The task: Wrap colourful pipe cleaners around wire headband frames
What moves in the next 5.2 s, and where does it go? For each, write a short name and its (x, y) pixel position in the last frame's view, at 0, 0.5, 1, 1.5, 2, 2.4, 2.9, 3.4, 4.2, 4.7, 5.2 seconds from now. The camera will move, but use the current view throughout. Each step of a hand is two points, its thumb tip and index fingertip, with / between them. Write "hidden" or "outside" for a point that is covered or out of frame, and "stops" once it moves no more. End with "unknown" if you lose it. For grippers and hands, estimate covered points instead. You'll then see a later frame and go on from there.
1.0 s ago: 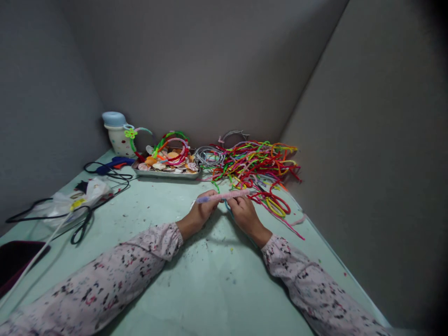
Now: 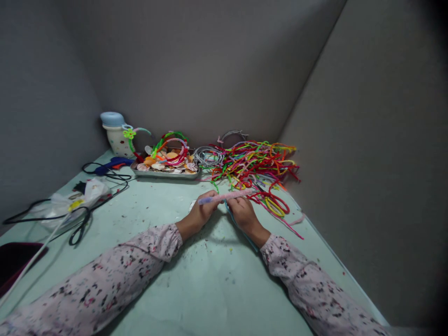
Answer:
wire headband wrapped in pink, purple and yellow: (214, 199) (214, 199) (212, 197) (205, 185) (203, 181) (202, 177) (201, 174) (202, 173) (207, 184) (209, 191) (208, 187)
light blue pipe cleaner: (234, 221) (237, 224) (236, 224) (238, 225) (238, 228) (238, 227) (239, 226) (241, 224) (244, 204) (244, 188) (241, 186)
right hand: (229, 198)/(228, 207) (229, 198)/(231, 209) (228, 198)/(229, 208) (225, 201)/(220, 196) (225, 203)/(220, 197) (226, 203)/(221, 197) (225, 203)/(221, 198) (225, 203)/(221, 199) (224, 203)/(224, 202) stops

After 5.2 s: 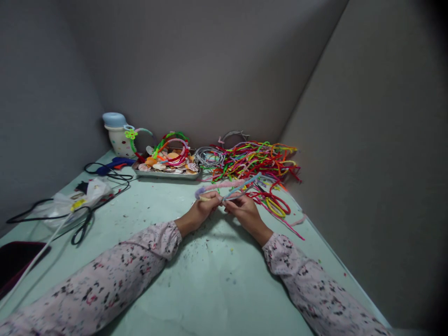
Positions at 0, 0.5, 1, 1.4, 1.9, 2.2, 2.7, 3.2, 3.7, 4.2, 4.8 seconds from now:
wire headband wrapped in pink, purple and yellow: (209, 188) (213, 196) (213, 199) (213, 199) (217, 206) (216, 204) (220, 211) (221, 215) (221, 220) (220, 220) (211, 202)

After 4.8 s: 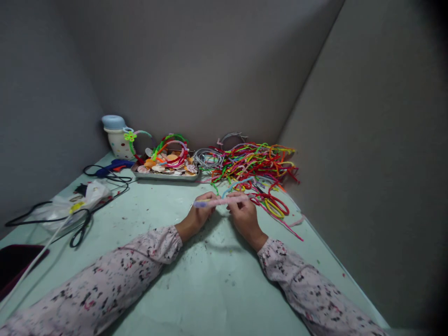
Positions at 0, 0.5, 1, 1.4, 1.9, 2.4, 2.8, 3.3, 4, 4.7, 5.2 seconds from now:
wire headband wrapped in pink, purple and yellow: (210, 203) (206, 201) (203, 200) (195, 173) (198, 168) (197, 168) (197, 171) (202, 176) (206, 185) (213, 201) (209, 197)
light blue pipe cleaner: (237, 185) (237, 187) (237, 186) (236, 190) (248, 199) (250, 206) stops
right hand: (229, 199)/(228, 199) (227, 201)/(224, 201) (227, 200)/(226, 199) (223, 205)/(221, 194) (224, 207)/(224, 200) (223, 204)/(225, 203) stops

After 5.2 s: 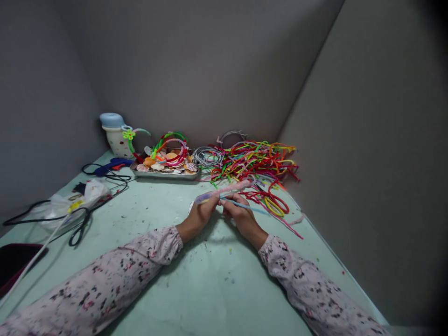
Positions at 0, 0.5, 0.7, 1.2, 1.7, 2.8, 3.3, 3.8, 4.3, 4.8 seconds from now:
wire headband wrapped in pink, purple and yellow: (209, 195) (199, 173) (199, 175) (201, 170) (201, 170) (202, 170) (201, 169) (201, 168) (205, 173) (209, 185)
light blue pipe cleaner: (248, 207) (244, 206) (241, 209) (233, 212) (228, 212) (223, 209) (220, 190) (221, 182) (227, 185) (231, 188)

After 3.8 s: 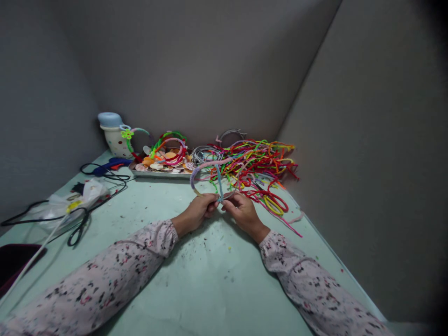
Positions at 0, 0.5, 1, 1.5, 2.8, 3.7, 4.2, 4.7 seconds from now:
wire headband wrapped in pink, purple and yellow: (199, 167) (204, 172) (208, 184) (212, 198) (221, 211) (210, 193) (201, 187) (195, 182)
light blue pipe cleaner: (220, 180) (226, 184) (230, 187) (233, 189) (236, 196) (211, 171) (202, 168) (205, 169)
left hand: (219, 198)/(214, 207) (219, 195)/(217, 206) (220, 195)/(218, 207) (220, 198)/(221, 207) (222, 199)/(220, 209) (211, 188)/(208, 197) (206, 177)/(207, 187) (204, 180)/(206, 192)
right hand: (223, 201)/(220, 201) (223, 201)/(222, 203) (223, 200)/(224, 200) (223, 200)/(223, 203) (225, 198)/(224, 203) (214, 188)/(212, 190) (207, 183)/(206, 189) (206, 180)/(206, 184)

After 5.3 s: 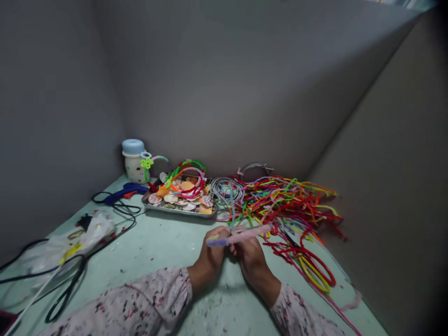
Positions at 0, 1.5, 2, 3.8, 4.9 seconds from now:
wire headband wrapped in pink, purple and yellow: (227, 242) (214, 209) (212, 219) (215, 235) (217, 238)
light blue pipe cleaner: (232, 207) (231, 217) (235, 204) (228, 241) (230, 232)
left hand: (233, 230)/(232, 246) (227, 228)/(222, 242) (227, 230)/(221, 243) (228, 224)/(225, 236) unknown
right hand: (233, 233)/(232, 240) (232, 235)/(233, 231) (232, 237)/(229, 231) stops

